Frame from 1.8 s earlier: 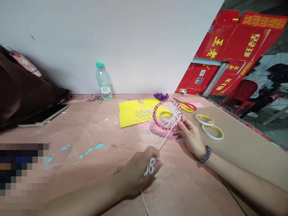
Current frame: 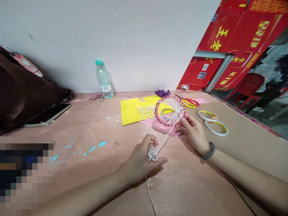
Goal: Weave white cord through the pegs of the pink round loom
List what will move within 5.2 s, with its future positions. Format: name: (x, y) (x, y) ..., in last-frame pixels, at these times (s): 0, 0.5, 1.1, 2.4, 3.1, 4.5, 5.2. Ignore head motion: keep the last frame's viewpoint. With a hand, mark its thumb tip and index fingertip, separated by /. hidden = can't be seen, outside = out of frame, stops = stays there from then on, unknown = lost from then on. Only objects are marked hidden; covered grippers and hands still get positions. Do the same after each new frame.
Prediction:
pink round loom: (170, 111) (170, 111) (170, 111) (146, 155) (164, 114) (145, 113) (146, 114)
white cord: (153, 155) (150, 184) (156, 191) (157, 190) (152, 179) stops
white tape roll with yellow core: (208, 116) (208, 116) (208, 116) (208, 116) (208, 116) hidden (214, 97)
left hand: (166, 159)/(161, 150) (166, 176)/(167, 177) (169, 184)/(173, 186) (165, 185)/(160, 184) (142, 143)/(143, 132) (137, 120)/(141, 118) (138, 120)/(141, 118)
right hand: (181, 119)/(179, 117) (182, 119)/(180, 117) (182, 119)/(180, 118) (171, 164)/(169, 144) (178, 123)/(174, 118) unknown

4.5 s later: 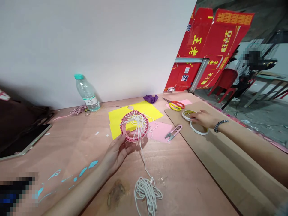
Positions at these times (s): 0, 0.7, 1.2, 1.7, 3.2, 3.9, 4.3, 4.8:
pink round loom: (135, 126) (136, 127) (136, 127) (137, 128) (131, 127) (142, 130) (143, 131) (145, 119)
white tape roll with yellow core: hidden (196, 103) (183, 125) hidden (131, 106) stops
white tape roll with yellow core: (199, 128) (199, 128) hidden hidden (156, 89) (189, 96) stops
left hand: (128, 135)/(131, 131) (128, 135)/(132, 131) (129, 136)/(132, 132) (131, 137)/(132, 133) (122, 135)/(127, 133) (131, 136)/(135, 133) (132, 138)/(134, 133) (141, 156)/(144, 161)

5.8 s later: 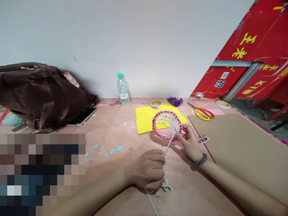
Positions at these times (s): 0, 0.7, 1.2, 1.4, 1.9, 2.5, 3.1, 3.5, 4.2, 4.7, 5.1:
white cord: (163, 183) (160, 185) (155, 181) (158, 183) (157, 182) (157, 182) (157, 181) (157, 181) (157, 181) (157, 179) (157, 184)
left hand: (163, 182)/(157, 187) (165, 176)/(169, 179) (163, 156)/(163, 152) (165, 166)/(171, 168) (162, 161)/(163, 160) (163, 159)/(161, 144) (161, 160)/(159, 163) (163, 157)/(164, 159) (165, 162)/(166, 161) (159, 157)/(162, 151) (166, 172)/(164, 172)

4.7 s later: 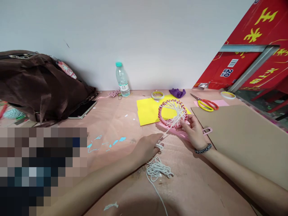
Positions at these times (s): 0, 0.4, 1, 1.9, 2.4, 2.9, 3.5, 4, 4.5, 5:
pink round loom: (173, 113) (172, 114) (172, 115) (164, 122) (165, 120) (164, 131) (164, 130) (165, 128) (165, 127) (170, 134)
white cord: (159, 167) (160, 172) (160, 170) (158, 173) (158, 170) stops
left hand: (161, 147)/(164, 141) (169, 161)/(166, 161) (168, 151)/(168, 151) (169, 162)/(165, 162) (165, 140)/(161, 148) (168, 146)/(165, 140) (162, 137)/(159, 132) (162, 136)/(165, 126) (160, 133)/(162, 123) (161, 135)/(166, 127)
right hand: (181, 121)/(184, 119) (180, 121)/(183, 119) (181, 121)/(182, 120) (173, 126)/(174, 122) (173, 129)/(176, 122) (166, 144)/(172, 143) (179, 135)/(180, 137) (209, 138)/(208, 135) (240, 125)/(233, 129) unknown

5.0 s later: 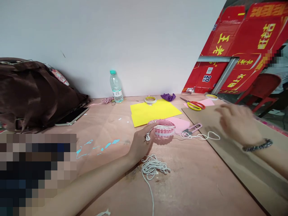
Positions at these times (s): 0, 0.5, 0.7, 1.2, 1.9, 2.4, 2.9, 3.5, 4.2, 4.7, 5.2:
pink round loom: (163, 129) (158, 126) (158, 127) (161, 122) (147, 131) (150, 133) (167, 118) (176, 110) (170, 111) (175, 108) (178, 108)
left hand: (155, 130)/(159, 123) (154, 132)/(156, 128) (155, 134)/(155, 132) (155, 134)/(158, 133) (134, 118)/(137, 123) (134, 121)/(137, 125) (153, 142)/(155, 143) (151, 136)/(152, 140) (169, 150)/(166, 134) (158, 136)/(160, 146) (155, 139)/(158, 151)

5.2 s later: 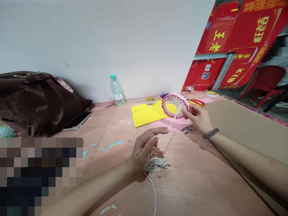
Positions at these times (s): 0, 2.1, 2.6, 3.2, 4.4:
pink round loom: (176, 106) (150, 109) (142, 108) (154, 111) (165, 122)
white cord: (156, 162) (147, 162) (155, 161) stops
left hand: (153, 137)/(157, 147) (145, 121)/(145, 132) (141, 120)/(151, 127) (149, 123)/(151, 125) (157, 127)/(155, 138)
right hand: (182, 111)/(184, 110) (154, 183)/(161, 185) (167, 129)/(167, 129) (166, 141)/(162, 145) (168, 135)/(163, 135)

